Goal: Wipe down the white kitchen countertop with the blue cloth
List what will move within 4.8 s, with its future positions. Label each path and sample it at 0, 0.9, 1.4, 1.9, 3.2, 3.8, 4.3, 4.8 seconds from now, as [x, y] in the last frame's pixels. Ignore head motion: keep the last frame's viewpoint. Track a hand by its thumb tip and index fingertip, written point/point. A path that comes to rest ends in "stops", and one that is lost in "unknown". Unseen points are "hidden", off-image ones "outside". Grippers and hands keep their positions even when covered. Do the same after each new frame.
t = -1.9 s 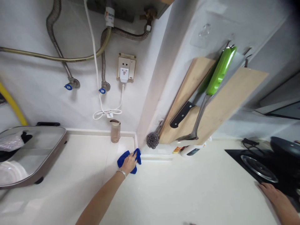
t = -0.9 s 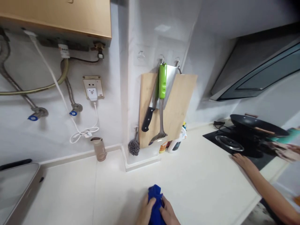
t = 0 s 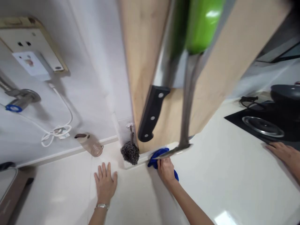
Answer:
blue cloth: [162, 162] [166, 163] [157, 172] hidden [149, 171] [141, 173] [171, 161] hidden
right hand: [159, 159]/[158, 157] [165, 160]/[163, 153] [150, 168]/[152, 163] unknown

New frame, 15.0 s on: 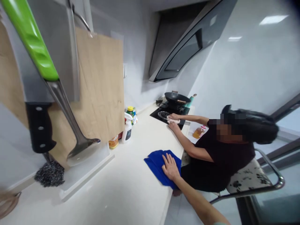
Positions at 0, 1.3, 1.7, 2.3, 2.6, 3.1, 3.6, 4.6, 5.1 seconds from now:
blue cloth: [164, 167] [156, 203] [161, 182] outside outside outside outside [165, 193] [159, 216]
right hand: [164, 165]/[163, 156] [160, 203]/[154, 186] [161, 178]/[160, 166] [123, 224]/[124, 201] outside outside outside [168, 196]/[160, 184] [161, 218]/[152, 203]

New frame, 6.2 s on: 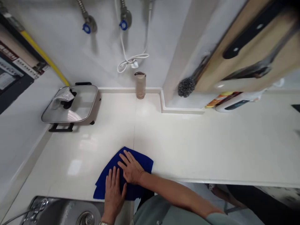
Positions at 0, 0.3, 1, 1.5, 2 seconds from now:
blue cloth: [122, 174] [126, 174] [193, 146] [210, 129] [210, 130]
left hand: [123, 184]/[118, 170] [125, 177]/[122, 167] [193, 143]/[196, 131] [210, 125]/[213, 116] [211, 126]/[213, 116]
right hand: [123, 174]/[118, 163] [127, 170]/[122, 160] [196, 138]/[195, 129] [214, 123]/[213, 117] [213, 123]/[213, 116]

